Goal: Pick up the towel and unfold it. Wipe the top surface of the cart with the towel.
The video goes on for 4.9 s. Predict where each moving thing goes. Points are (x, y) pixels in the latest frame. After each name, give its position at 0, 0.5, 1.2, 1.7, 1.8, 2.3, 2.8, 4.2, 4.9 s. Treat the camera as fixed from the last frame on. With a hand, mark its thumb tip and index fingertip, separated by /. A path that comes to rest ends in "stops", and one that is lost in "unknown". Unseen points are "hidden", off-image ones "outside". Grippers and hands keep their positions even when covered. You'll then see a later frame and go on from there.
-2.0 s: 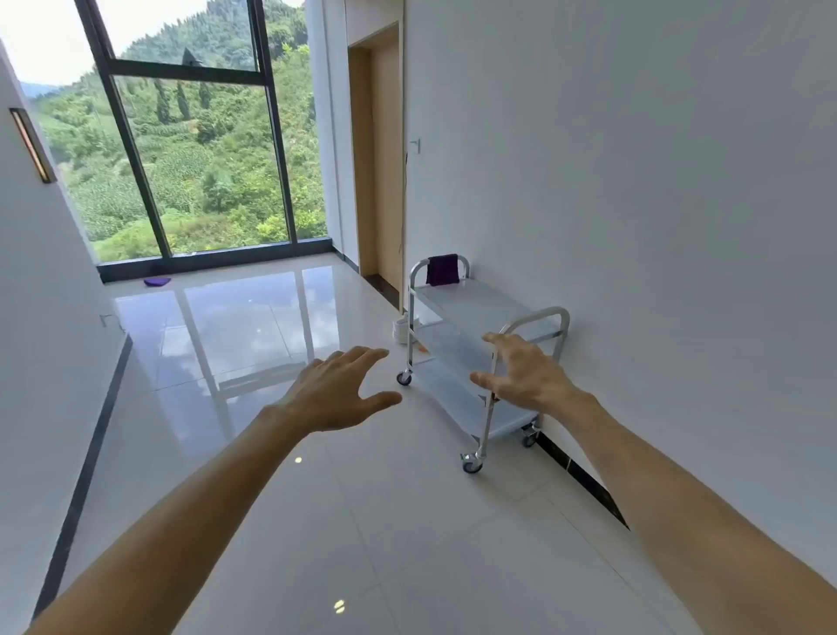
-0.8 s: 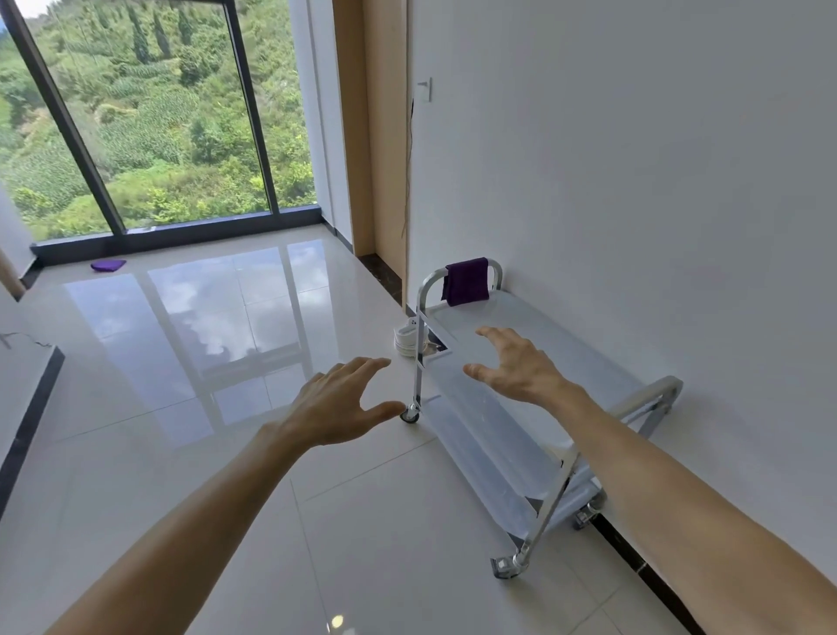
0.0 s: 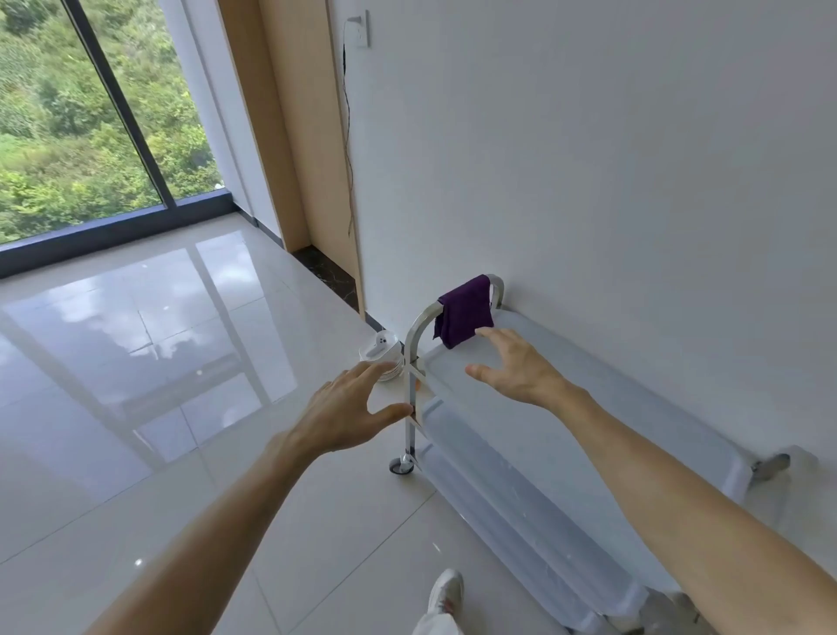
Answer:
purple towel: (464, 310) (464, 310) (464, 310) (467, 308) (465, 309) (452, 284) (465, 289) (497, 391) (513, 344)
left hand: (412, 405)/(395, 360) (404, 311)/(399, 297) (444, 286)/(445, 285) (450, 297)/(445, 296) (447, 296)/(443, 296) (429, 256)/(432, 262) (448, 246)/(451, 253) (476, 302)/(491, 290) (467, 295)/(492, 290)
right hand: (467, 366)/(479, 328) (454, 290)/(464, 277) (483, 270)/(488, 274) (480, 275)/(488, 276) (477, 278)/(484, 277) (479, 255)/(485, 262) (498, 254)/(504, 260) (476, 359)/(493, 355) (489, 314)/(509, 312)

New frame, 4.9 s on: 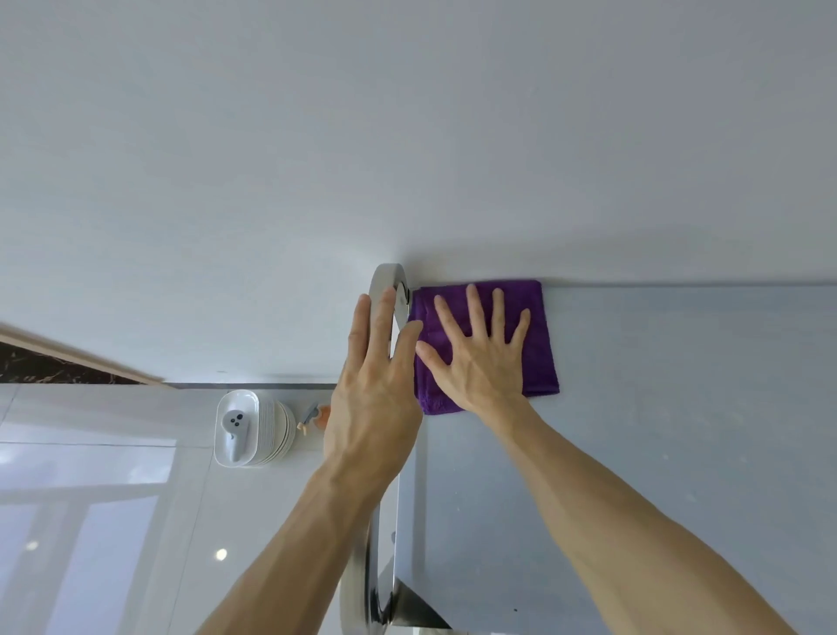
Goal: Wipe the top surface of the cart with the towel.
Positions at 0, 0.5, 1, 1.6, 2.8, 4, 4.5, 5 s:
purple towel: (483, 346) (539, 429) (477, 531) (509, 521) (647, 522) (589, 358) (691, 343) (669, 433)
left hand: (376, 386)/(416, 324) (375, 381)/(415, 321) (374, 378)/(413, 324) (373, 375)/(414, 326) (501, 449)/(491, 405) stops
right hand: (421, 346)/(443, 303) (495, 426)/(491, 380) (408, 537)/(420, 473) (444, 510)/(469, 451) (581, 519)/(585, 455) (533, 346)/(555, 307) (638, 325)/(659, 288) (619, 431)/(620, 381)

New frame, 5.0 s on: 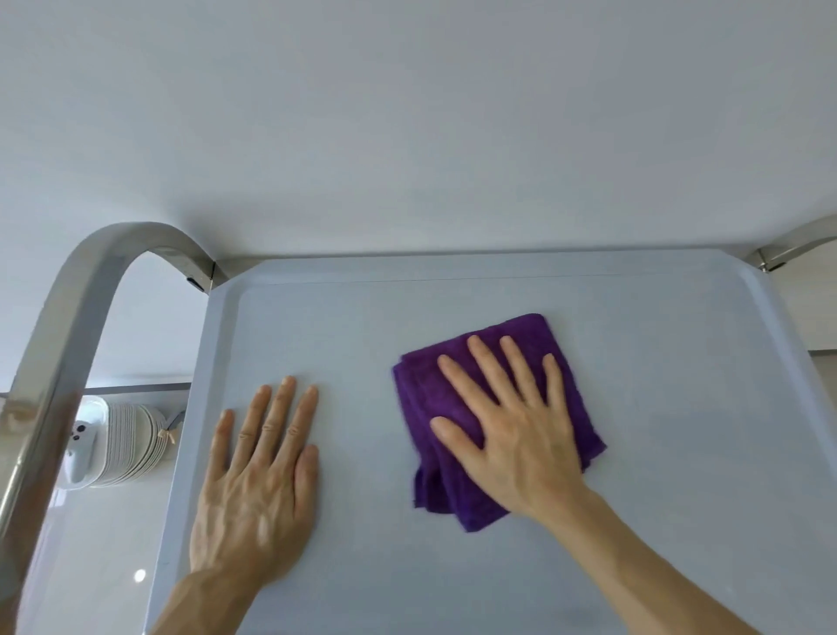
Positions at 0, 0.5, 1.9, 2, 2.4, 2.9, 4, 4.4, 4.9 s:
purple towel: (494, 418) (573, 384) (579, 349) (585, 429) (584, 412) (612, 573) (689, 423) (681, 410) (669, 334)
left hand: (303, 450)/(302, 394) (309, 449)/(306, 393) (460, 398)/(445, 349) (459, 397)/(445, 348) (460, 394)/(446, 346) (460, 395)/(448, 346) (462, 395)/(449, 346) (484, 394)/(471, 348) (573, 387)/(549, 339)
right hand: (443, 419)/(452, 361) (520, 376)/(530, 326) (524, 346)/(536, 297) (524, 428)/(538, 369) (524, 400)/(535, 352) (549, 597)/(550, 513) (627, 411)/(643, 359) (618, 398)/(636, 346) (618, 320)/(627, 275)

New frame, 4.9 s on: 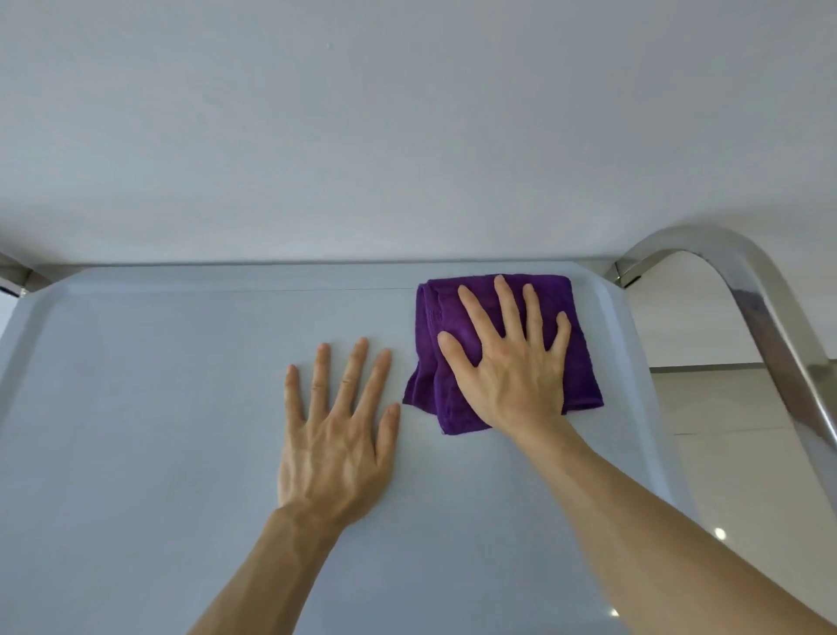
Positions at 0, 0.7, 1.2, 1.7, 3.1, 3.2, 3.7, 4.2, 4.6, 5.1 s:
purple towel: (502, 351) (567, 320) (607, 444) (628, 547) outside (603, 618) outside (830, 405) (669, 245) (820, 406)
left hand: (390, 407)/(379, 355) (391, 404)/(378, 352) (391, 405)/(378, 354) (393, 406)/(378, 352) (392, 408)/(380, 353) (392, 408)/(383, 352) (562, 452)/(551, 401) (592, 489)/(598, 391) (581, 488)/(594, 391) (587, 492)/(595, 393)
right hand: (448, 335)/(469, 289) (523, 312)/(539, 268) (547, 417)/(584, 368) (562, 546)/(591, 465) outside/(483, 596) (588, 619)/(570, 547) (803, 535)/(827, 413) (779, 411)/outside (685, 243)/(675, 226) (798, 422)/outside

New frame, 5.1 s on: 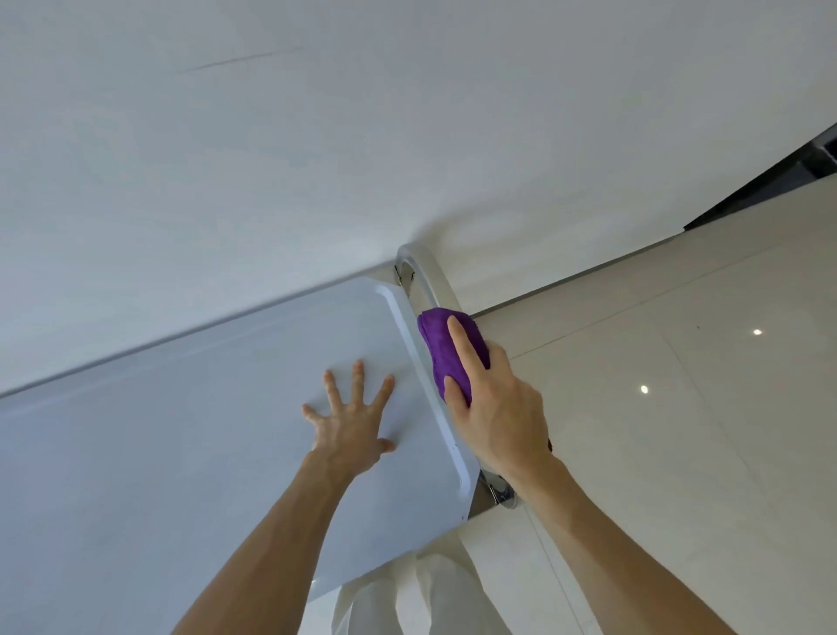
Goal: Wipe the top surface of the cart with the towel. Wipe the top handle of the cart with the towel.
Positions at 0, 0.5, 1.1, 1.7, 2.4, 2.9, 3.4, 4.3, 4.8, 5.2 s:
purple towel: (459, 363) (503, 476) outside outside outside outside outside outside outside outside
left hand: (393, 442)/(388, 373) (391, 444)/(388, 377) (259, 634)/(254, 578) outside outside outside outside outside outside outside
right hand: (452, 375)/(461, 320) (482, 492)/(503, 456) (450, 630)/(451, 578) outside outside outside outside outside outside outside

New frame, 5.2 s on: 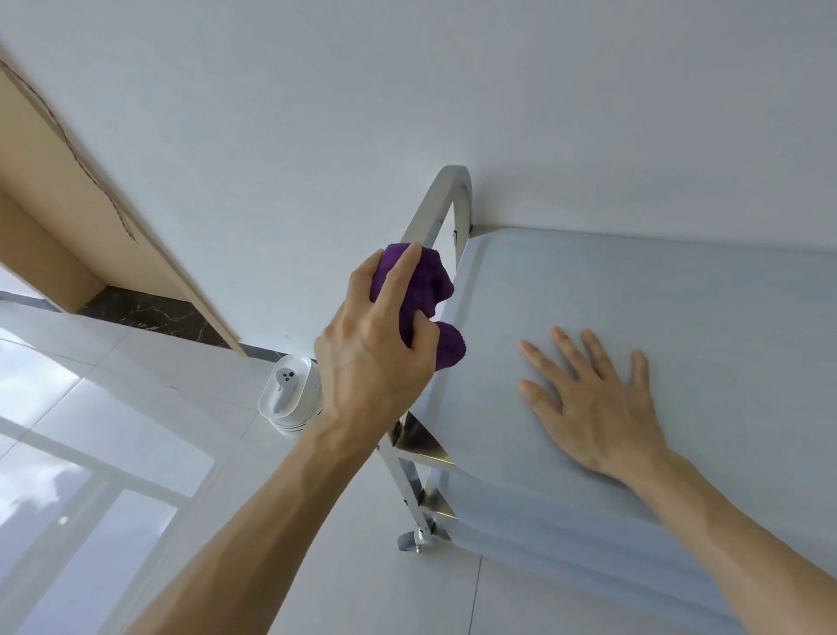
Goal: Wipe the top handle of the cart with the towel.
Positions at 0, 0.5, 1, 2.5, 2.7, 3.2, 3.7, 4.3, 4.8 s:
purple towel: (417, 301) (405, 412) (409, 442) (531, 511) (535, 488) (529, 472) (688, 534) outside outside
left hand: (412, 315)/(413, 249) (406, 417)/(361, 381) (377, 445)/(363, 409) (445, 408)/(455, 390) (395, 399)/(369, 348) (389, 398)/(360, 346) (500, 407)/(522, 374) (525, 417)/(541, 402) (683, 485)/(635, 457)
right hand: (533, 376)/(531, 335) (520, 373)/(520, 335) (517, 390)/(511, 376) (549, 477)/(553, 408) (462, 516)/(469, 418) (462, 499)/(471, 423) (599, 521)/(620, 447) outside outside

